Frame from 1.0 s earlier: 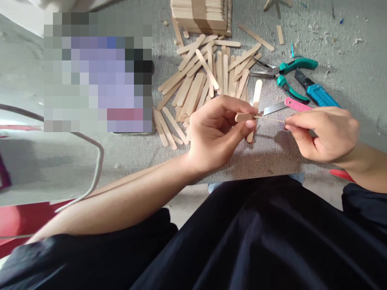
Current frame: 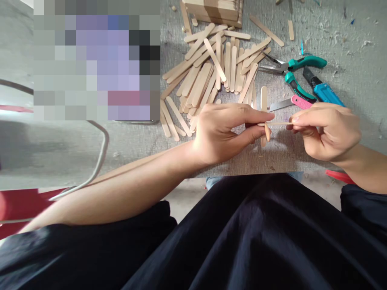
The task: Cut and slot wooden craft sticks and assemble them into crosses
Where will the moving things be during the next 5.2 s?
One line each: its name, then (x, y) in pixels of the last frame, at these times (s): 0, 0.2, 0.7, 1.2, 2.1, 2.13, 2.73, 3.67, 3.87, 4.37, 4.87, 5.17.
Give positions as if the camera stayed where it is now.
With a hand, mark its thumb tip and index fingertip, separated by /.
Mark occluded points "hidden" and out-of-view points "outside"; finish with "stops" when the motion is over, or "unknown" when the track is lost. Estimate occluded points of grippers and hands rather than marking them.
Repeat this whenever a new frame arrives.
two-stick wooden cross: (265, 125) (266, 127) (271, 142) (269, 138) (269, 123) (268, 123) (277, 136) (273, 137) (271, 137) (272, 134) (273, 128) (274, 128)
notched wooden craft stick: (273, 124) (272, 128) (266, 145) (271, 141) (268, 126) (267, 126) (270, 124) (273, 139) (271, 138) (271, 136) (273, 133) (274, 136)
left hand: (267, 130)/(278, 123) (271, 139)/(279, 126) (273, 153)/(288, 150) (265, 148)/(285, 141) (272, 133)/(274, 122) (271, 132)/(274, 122) (268, 146)/(284, 138) (274, 152)/(279, 124) (273, 157)/(286, 126) (276, 160)/(278, 127) (281, 161)/(278, 130) (274, 157)/(270, 122)
right hand: (292, 125)/(289, 129) (287, 130)/(282, 134) (281, 144)/(278, 149) (277, 145)/(278, 146) (274, 120)/(278, 133) (274, 120)/(278, 133) (273, 138)/(282, 146) (274, 131)/(279, 142) (271, 131)/(277, 139) (272, 126)/(280, 139) (275, 121)/(278, 134) (278, 126)/(281, 132)

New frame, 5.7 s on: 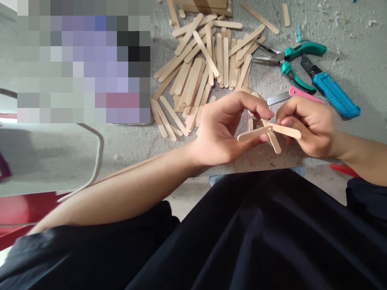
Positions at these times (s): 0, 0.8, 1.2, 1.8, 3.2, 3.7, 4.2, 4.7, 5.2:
two-stick wooden cross: (270, 128) (269, 140) (270, 142) (274, 134) (274, 128) stops
notched wooden craft stick: (271, 133) (267, 143) (268, 146) (274, 134) (274, 128) stops
left hand: (271, 149)/(270, 119) (269, 129)/(266, 114) (267, 138)/(264, 135) (268, 138)/(268, 132) (260, 135)/(256, 127) (259, 128)/(256, 131) (259, 129)/(254, 131) (261, 128)/(263, 122) (270, 139)/(269, 120)
right hand: (277, 123)/(280, 131) (277, 139)/(278, 140) (281, 139)/(278, 138) (280, 127)/(279, 134) (279, 132)/(285, 132) (275, 135)/(280, 129) (273, 135)/(275, 122) (273, 134)/(276, 124) (271, 135)/(278, 122)

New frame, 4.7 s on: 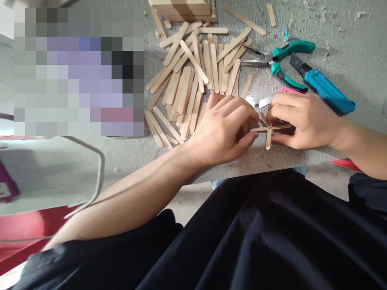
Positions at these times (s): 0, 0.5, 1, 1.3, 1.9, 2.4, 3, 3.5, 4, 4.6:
two-stick wooden cross: (269, 129) (268, 129) (268, 130) (268, 128) (266, 126) (268, 118) (258, 114) (255, 117) (250, 110) (244, 108)
notched wooden craft stick: (270, 129) (270, 129) (269, 130) (270, 128) (268, 125) (269, 117) (259, 111) (257, 116) (253, 109) (246, 109)
three-stick wooden star: hidden hidden outside outside outside outside outside outside (294, 46) (271, 77)
left hand: (255, 130)/(257, 124) (265, 141)/(262, 122) (270, 154)/(260, 125) (270, 155)/(263, 127) (266, 146)/(269, 128) (271, 150)/(267, 119) (258, 121)/(255, 117) (255, 120)/(251, 116) (252, 112)/(242, 110) (252, 114)/(239, 100)
right hand: (268, 136)/(271, 125) (266, 136)/(273, 123) (267, 138)/(278, 126) (265, 139)/(279, 131) (266, 128)/(280, 126) (265, 125)/(270, 121) (279, 11)/(287, 5) outside (306, 56)/(300, 59) (287, 79)/(276, 80)

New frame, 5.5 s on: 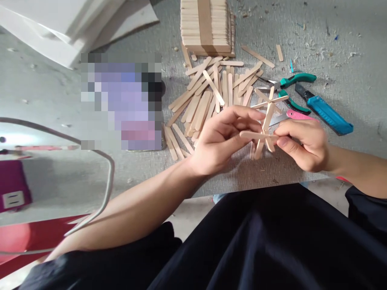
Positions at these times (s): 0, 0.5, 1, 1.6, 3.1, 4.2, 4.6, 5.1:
two-stick wooden cross: (264, 135) (251, 123) (260, 132) (265, 138) (263, 149) (264, 143) (264, 147) (264, 150)
notched wooden craft stick: (263, 135) (270, 171) (279, 140) (266, 135) (261, 147) (274, 127) (282, 92) (259, 123)
left hand: (262, 138)/(262, 123) (256, 119)/(252, 122) (254, 134)/(259, 135) (269, 148)/(264, 142) (267, 157)/(261, 148) (261, 149)/(256, 143) (260, 142)/(258, 150) (265, 149)/(260, 152)
right hand: (274, 143)/(276, 149) (284, 167)/(288, 168) (295, 138)/(290, 144) (288, 139)/(269, 139) (287, 159)/(265, 158) (294, 143)/(271, 144) (278, 132)/(265, 130) (263, 147)/(276, 150)

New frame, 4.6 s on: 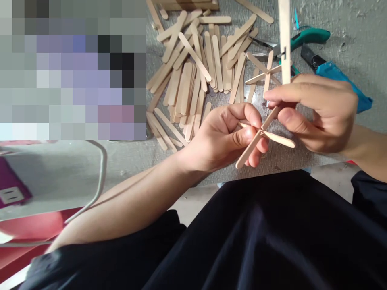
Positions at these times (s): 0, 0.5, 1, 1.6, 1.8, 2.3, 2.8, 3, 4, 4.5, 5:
two-stick wooden cross: (262, 131) (262, 135) (263, 137) (263, 129) (262, 134) (263, 135) (256, 118) (257, 115) (257, 121) (261, 119) (257, 104)
notched wooden craft stick: (285, 50) (255, 98) (258, 106) (264, 92) (259, 89) (260, 104) (261, 101) (256, 109) (257, 115) (260, 114) (272, 86)
left hand: (256, 124)/(255, 135) (263, 133)/(258, 138) (268, 126)/(253, 141) (268, 130)/(262, 133) (268, 131)/(261, 139) (275, 135)/(261, 142) (256, 116)/(242, 120) (253, 116)/(237, 109) (258, 122)/(257, 108) (258, 119)/(259, 110) (255, 104)/(255, 94)
right hand: (280, 111)/(263, 108) (260, 131)/(278, 134) (263, 129)/(277, 141) (267, 122)/(283, 131) (272, 119)/(282, 132) (266, 127)/(283, 134) (289, 122)/(278, 110) (288, 128)/(259, 124) (285, 137)/(265, 138) (288, 122)/(274, 118) (300, 103)/(288, 90)

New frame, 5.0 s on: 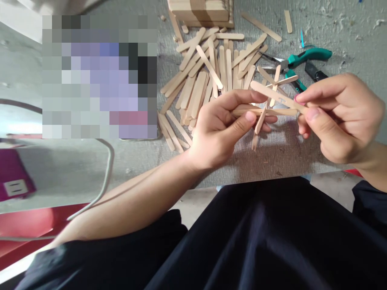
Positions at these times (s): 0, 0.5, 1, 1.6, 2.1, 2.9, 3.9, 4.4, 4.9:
two-stick wooden cross: (264, 112) (265, 108) (266, 119) (267, 126) (268, 124) (268, 126) (272, 140) (270, 137) (268, 128)
notched wooden craft stick: (279, 97) (298, 67) (280, 97) (278, 99) (275, 99) (273, 101) (291, 55) (312, 45) (308, 44)
three-stick wooden star: (276, 84) (276, 84) (276, 84) (276, 84) (276, 84) (276, 84) (275, 83) (280, 76) (279, 78)
left hand: (263, 112)/(263, 103) (261, 112)/(265, 98) (268, 121)/(268, 111) (269, 129)/(271, 121) (271, 132)/(273, 117) (266, 129)/(260, 136) (269, 145)/(265, 149) (267, 142)/(263, 148) (265, 132)/(263, 139)
right hand: (304, 113)/(294, 101) (306, 99)/(294, 99) (275, 122)/(285, 128) (286, 124)/(287, 135) (284, 119)/(289, 133) (281, 123)/(285, 131) (276, 100)/(283, 98) (296, 79)/(292, 85) (293, 82)/(290, 82)

